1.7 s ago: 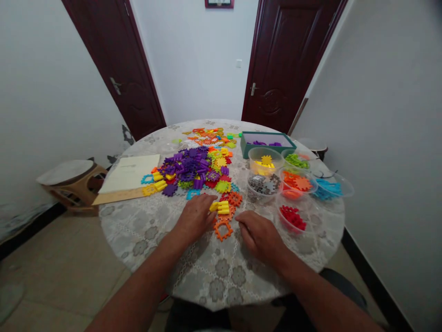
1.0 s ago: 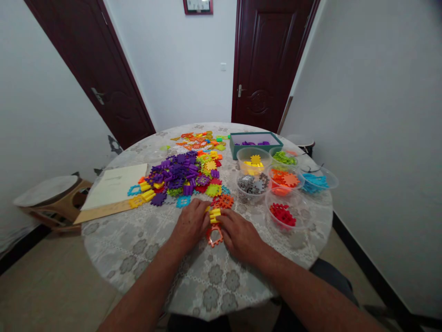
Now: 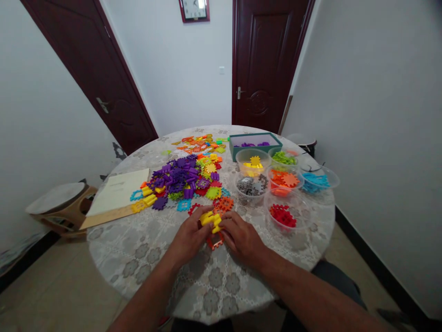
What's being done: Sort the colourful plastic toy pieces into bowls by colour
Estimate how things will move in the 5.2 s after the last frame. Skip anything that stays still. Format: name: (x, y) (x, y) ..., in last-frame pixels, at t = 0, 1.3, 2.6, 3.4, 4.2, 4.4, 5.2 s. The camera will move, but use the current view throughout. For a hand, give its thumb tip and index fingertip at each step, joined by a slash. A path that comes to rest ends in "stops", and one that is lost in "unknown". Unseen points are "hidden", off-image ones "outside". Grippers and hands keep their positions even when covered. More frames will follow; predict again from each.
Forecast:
bunch of orange gear pieces: (225, 205) (225, 205) (227, 211) (228, 222) (219, 232) (215, 230) (203, 224)
orange toothed square piece: hidden (199, 230) (200, 230) (216, 241) hidden hidden hidden
left hand: (214, 223)/(215, 209) (198, 202)/(201, 198) (197, 233)/(195, 226) (219, 247)/(217, 236) (222, 244)/(220, 223) unknown
right hand: (223, 232)/(218, 228) (231, 230)/(227, 230) (236, 215)/(234, 222) (239, 218)/(238, 226) (230, 226)/(231, 235) (228, 226)/(225, 226) (230, 215)/(227, 220)

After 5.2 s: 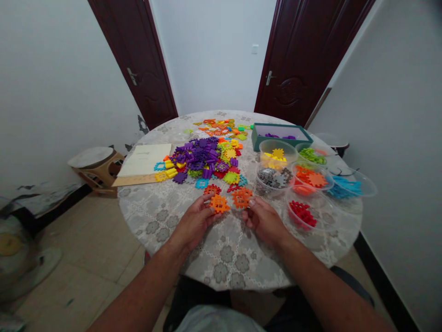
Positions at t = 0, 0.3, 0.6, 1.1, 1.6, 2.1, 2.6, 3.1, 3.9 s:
bunch of orange gear pieces: (219, 204) (229, 206) (229, 207) (246, 184) (307, 170) (310, 176) stops
red gear pieces: (212, 191) (212, 191) (212, 191) (212, 191) (212, 191) (212, 191) (212, 191) (216, 193) (232, 216)
left hand: (218, 208)/(216, 195) (228, 212)/(225, 197) (231, 212)/(230, 200) (250, 186)/(243, 173) (300, 167)/(313, 160) (255, 164)/(260, 161) (216, 196)/(211, 182) (218, 197)/(215, 193) (240, 200)/(241, 195)
right hand: (248, 200)/(243, 205) (244, 203)/(239, 206) (239, 204)/(239, 211) (238, 220)/(236, 221) (234, 225)/(230, 222) (234, 224)/(232, 225) (235, 223)/(234, 227) (235, 223)/(234, 227) (242, 208)/(234, 207)

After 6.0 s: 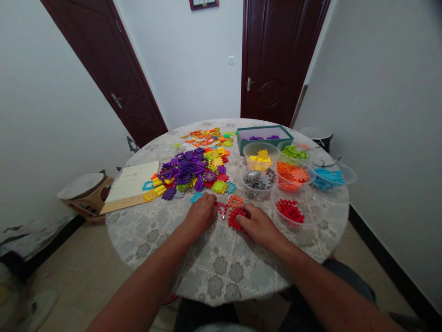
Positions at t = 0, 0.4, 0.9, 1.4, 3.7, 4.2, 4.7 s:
red gear pieces: (238, 219) (234, 222) (232, 221) (229, 218) (237, 197) (295, 188) (288, 206)
left hand: (215, 206)/(216, 203) (221, 214)/(217, 210) (218, 219)/(216, 212) (215, 216)/(215, 216) (240, 200)/(237, 187) (291, 194)/(299, 185) (270, 193)/(277, 192)
right hand: (237, 218)/(233, 214) (236, 223)/(234, 225) (235, 227)/(233, 224) (230, 225)/(225, 217) (241, 222)/(232, 216) (233, 228)/(225, 219) (235, 231)/(225, 223)

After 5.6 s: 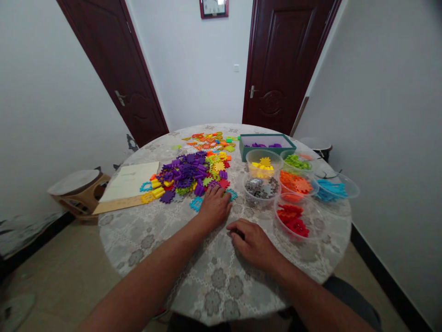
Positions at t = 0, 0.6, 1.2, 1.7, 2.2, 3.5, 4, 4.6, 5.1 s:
lime green gear: (220, 208) (217, 221) (202, 206) (203, 207) (205, 204) (217, 211) (212, 209) (203, 203) (195, 201)
light blue lattice piece: (232, 195) (232, 217) (231, 214) (231, 214) (234, 207) (227, 219) (228, 214) (327, 189) (327, 189)
left hand: (231, 204)/(231, 197) (220, 232)/(218, 210) (204, 212)/(207, 199) (202, 213)/(203, 195) (206, 212)/(205, 193) (219, 221)/(220, 199) (215, 211)/(212, 195) (204, 203)/(202, 194) (196, 201)/(194, 192)
right hand: (234, 235)/(226, 233) (237, 228)/(230, 216) (233, 222)/(232, 208) (233, 222)/(231, 208) (235, 217)/(233, 205) (226, 220)/(228, 219) (236, 213)/(234, 213) (352, 180)/(345, 172) (220, 224)/(214, 211)

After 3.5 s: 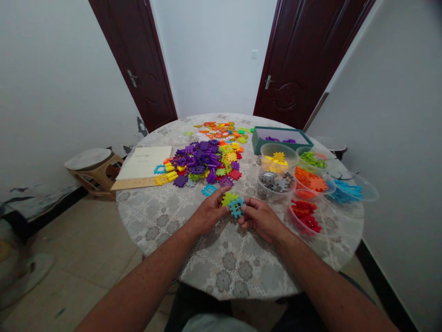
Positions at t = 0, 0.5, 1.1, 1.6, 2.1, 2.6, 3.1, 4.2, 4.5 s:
lime green gear: (229, 199) (220, 198) (211, 191) (209, 187) (209, 189) (213, 190) (225, 195) (287, 168) (308, 158)
light blue lattice piece: (237, 207) (240, 203) (343, 189) stops
yellow square frame piece: (226, 205) (226, 205) (226, 205) (225, 204) (230, 202) (279, 154) (272, 161) stops
left hand: (232, 209)/(232, 188) (229, 199)/(224, 184) (217, 190)/(214, 181) (208, 187)/(206, 179) (209, 187)/(208, 181) (212, 191)/(212, 182) (220, 198)/(219, 179) (207, 197)/(211, 186) (210, 199)/(213, 189)
right hand: (238, 208)/(239, 207) (251, 202)/(248, 202) (373, 182)/(364, 173) (232, 211)/(226, 199) (229, 210)/(227, 194) (282, 153)/(284, 151) (239, 186)/(234, 182) (279, 158)/(274, 153) (223, 189)/(223, 178)

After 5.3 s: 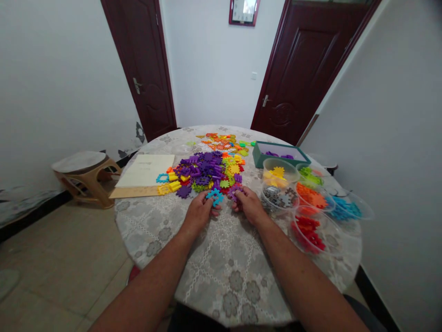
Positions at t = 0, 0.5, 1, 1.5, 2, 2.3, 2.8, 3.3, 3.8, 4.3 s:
blue square frame piece: (215, 197) (218, 197) (222, 199) (226, 201) (245, 202) (342, 184) (346, 209) stops
purple lattice piece: (235, 192) (238, 195) (292, 153) (285, 156) stops
blue square frame piece: (162, 178) (162, 178) (162, 178) (162, 178) (162, 178) (162, 178) (162, 178) (162, 178) (165, 182) (168, 186)
left hand: (217, 197)/(217, 194) (220, 198)/(216, 190) (222, 202)/(221, 190) (227, 206)/(226, 192) (227, 203)/(225, 197) (225, 200)/(222, 203) (199, 191)/(199, 186) (172, 177)/(166, 168) (187, 174)/(179, 171) (200, 188)/(196, 182)
right hand: (235, 191)/(235, 192) (245, 198)/(238, 186) (293, 161)/(290, 150) (247, 188)/(240, 184) (251, 200)/(246, 196) (343, 183)/(339, 177) (359, 195)/(352, 187) (231, 226)/(226, 213) (232, 218)/(228, 212) (233, 215)/(230, 201)

